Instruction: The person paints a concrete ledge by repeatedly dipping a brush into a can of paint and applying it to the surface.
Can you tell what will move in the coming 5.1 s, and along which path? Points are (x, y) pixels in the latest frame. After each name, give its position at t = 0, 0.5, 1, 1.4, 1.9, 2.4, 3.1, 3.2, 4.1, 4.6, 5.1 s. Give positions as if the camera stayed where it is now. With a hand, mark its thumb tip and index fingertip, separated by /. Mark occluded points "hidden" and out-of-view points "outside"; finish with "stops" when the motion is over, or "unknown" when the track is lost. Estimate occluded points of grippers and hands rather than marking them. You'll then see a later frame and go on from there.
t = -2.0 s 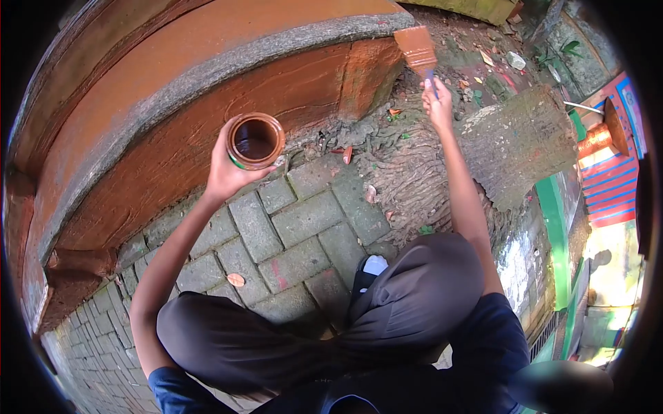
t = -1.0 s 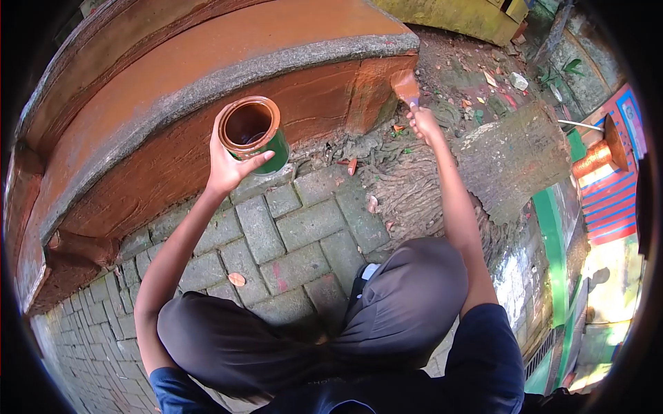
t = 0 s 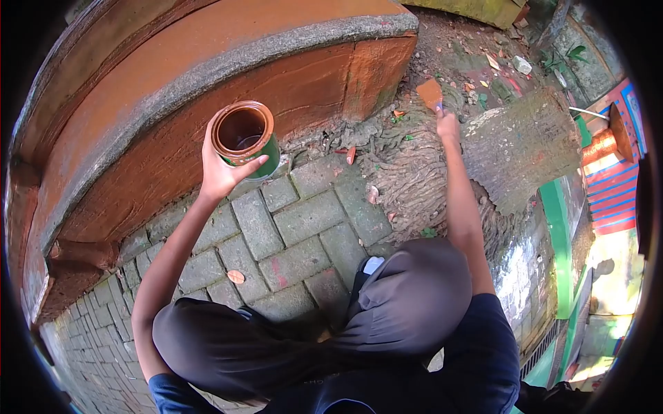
green paint can: (246, 138) (251, 135) (241, 137) (221, 144) (218, 142) (218, 144) (224, 135) (220, 135) (211, 151) (159, 218) (163, 248)
blue-handled paintbrush: (433, 99) (337, 93) (389, 88) (400, 84) (362, 72) (359, 123) (387, 110) (402, 102) (286, 143) (279, 142) (326, 135)
left hand: (265, 156)/(235, 109) (274, 152)/(240, 108) (264, 153)/(226, 111) (248, 160)/(210, 120) (241, 156)/(204, 121) (243, 160)/(206, 120) (251, 156)/(197, 114) (250, 155)/(193, 113) (237, 169)/(186, 128) (187, 230)/(135, 200) (189, 261)/(139, 234)
right hand: (435, 108)/(437, 112) (346, 113)/(351, 103) (404, 100)/(412, 103) (399, 96)/(403, 95) (381, 109)/(375, 82) (376, 145)/(369, 127) (395, 132)/(392, 118) (407, 127)/(406, 109) (295, 157)/(297, 150) (292, 148)/(291, 145) (334, 151)/(334, 146)

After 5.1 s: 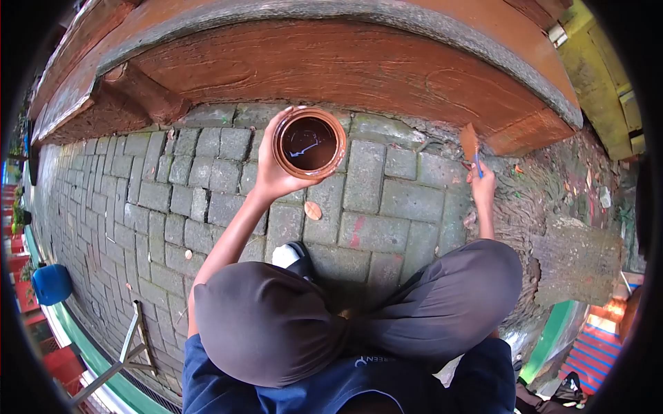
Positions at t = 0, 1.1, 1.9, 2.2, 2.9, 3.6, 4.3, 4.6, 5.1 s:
green paint can: (309, 143) (196, 166) (321, 124) (323, 125) (221, 143) (218, 138) (235, 135) (208, 140) (197, 148)
blue-handled paintbrush: (472, 148) (306, 103) (505, 155) (471, 134) (273, 96) (435, 82) (463, 101) (431, 78) (267, 49)
left hand: (328, 176)/(288, 108) (228, 181)/(168, 152) (344, 154)/(299, 91) (347, 154)/(300, 89) (255, 162)/(193, 123) (252, 157)/(185, 114) (266, 157)/(204, 112) (241, 161)/(176, 119) (227, 165)/(169, 131)
right hand: (472, 165)/(472, 161) (316, 116)/(329, 111) (500, 167)/(506, 168) (458, 141)/(463, 139) (280, 109)/(285, 102) (447, 109)/(451, 102) (446, 118)/(455, 114) (400, 96)/(425, 89) (279, 75)/(291, 55)

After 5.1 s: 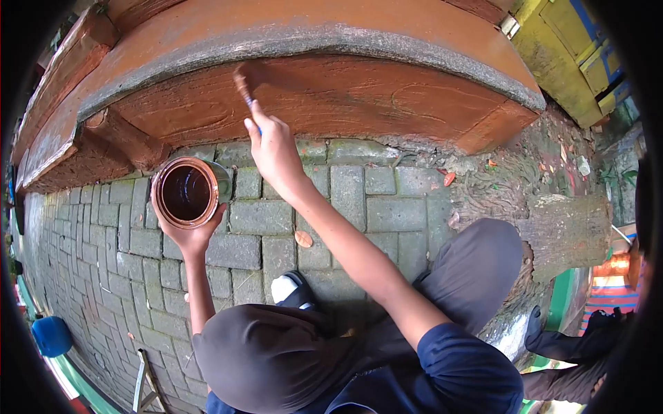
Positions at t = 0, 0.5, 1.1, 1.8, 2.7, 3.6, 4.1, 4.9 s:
green paint can: (191, 190) (238, 159) (268, 154) (335, 162) (384, 130) (446, 175) (436, 169) (436, 176)
blue-handled paintbrush: (246, 90) (395, 85) (365, 104) (352, 171) (399, 139) (481, 171) (489, 163) (504, 150)
left hand: (221, 204)/(162, 176) (269, 177)/(211, 141) (298, 169)/(241, 132) (351, 180)/(321, 122) (396, 154)/(381, 93) (455, 201)/(448, 150) (442, 196)/(433, 145) (439, 203)/(434, 151)
right hand: (260, 114)/(268, 93) (414, 104)/(420, 89) (432, 72)/(413, 68) (384, 163)/(374, 159) (420, 140)/(410, 135) (490, 179)/(487, 169) (507, 168)/(501, 163) (512, 164)/(510, 160)

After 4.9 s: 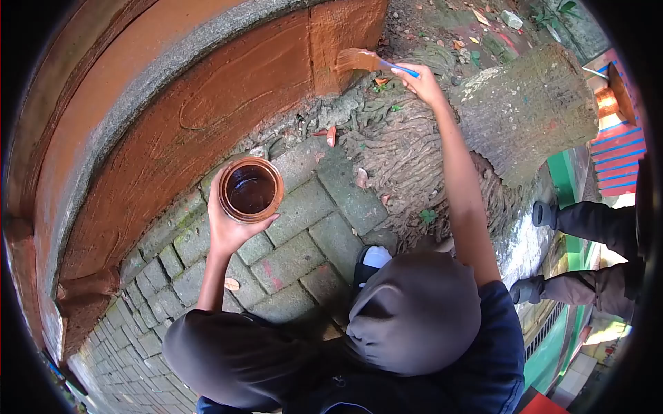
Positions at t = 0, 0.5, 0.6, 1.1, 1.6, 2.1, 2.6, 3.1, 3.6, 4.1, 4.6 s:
green paint can: (251, 189) (240, 187) (240, 187) (243, 187) (230, 192) (144, 175) (119, 181) (132, 156) (139, 137) (146, 134) (147, 128)
blue-handled paintbrush: (372, 62) (396, 57) (396, 58) (374, 70) (377, 61) (370, 63) (350, 88) (338, 81) (343, 71) (332, 67) (338, 96)
right hand: (394, 72)/(390, 68) (407, 76)/(403, 79) (410, 79)/(403, 81) (383, 84)/(373, 89) (385, 61)/(384, 69) (375, 79)/(378, 83) (350, 100)/(353, 104) (363, 89)/(367, 87) (345, 90)/(347, 95) (353, 114)/(343, 82) (362, 121)/(354, 102)

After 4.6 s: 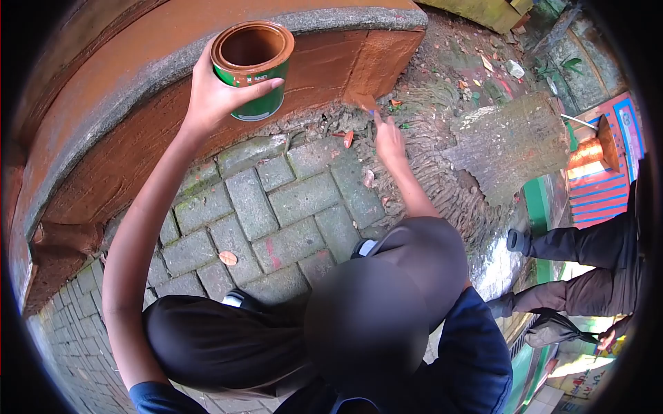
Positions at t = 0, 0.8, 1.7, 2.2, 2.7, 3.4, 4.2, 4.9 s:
green paint can: (253, 67) (270, 63) (293, 49) (298, 48) (250, 19) (160, 40) (118, 192) (93, 238)
blue-handled paintbrush: (368, 105) (423, 64) (408, 80) (372, 103) (354, 104) (345, 104) (249, 142) (284, 100)
left hand: (277, 85)/(246, 36) (294, 80)/(264, 31) (320, 72)/(285, 13) (327, 68)/(293, 9) (294, 0)/outside (191, 20)/outside (143, 206)/(95, 184) (112, 249)/(72, 233)
right hand: (383, 128)/(379, 112) (431, 96)/(433, 78) (412, 113)/(414, 95) (379, 126)/(381, 111) (359, 118)/(357, 105) (340, 127)/(347, 114) (268, 167)/(263, 147) (300, 133)/(302, 112)

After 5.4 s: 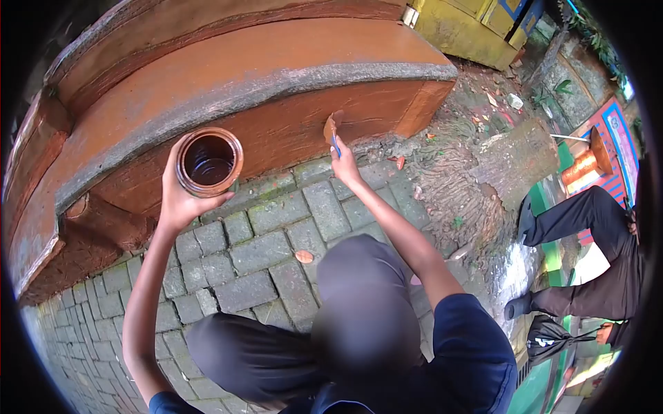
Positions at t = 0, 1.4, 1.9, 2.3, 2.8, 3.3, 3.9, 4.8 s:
green paint can: (209, 162) (173, 210) (117, 264) (100, 300) (98, 308) (124, 272) (235, 194) (247, 215)
blue-handled paintbrush: (333, 132) (242, 169) (180, 191) (145, 251) (162, 225) (206, 170) (451, 123) (422, 129)
left hand: (230, 194)/(196, 133) (190, 215)/(160, 199) (128, 259)/(104, 260) (108, 293)/(88, 301) (108, 305)/(87, 308) (138, 273)/(110, 265) (249, 212)/(221, 175) (259, 233)/(235, 198)
right hand: (329, 149)/(333, 135) (242, 188)/(246, 169) (168, 222)/(179, 200) (164, 246)/(149, 243) (166, 219)/(171, 215) (226, 173)/(232, 167) (453, 134)/(460, 144) (412, 140)/(413, 142)

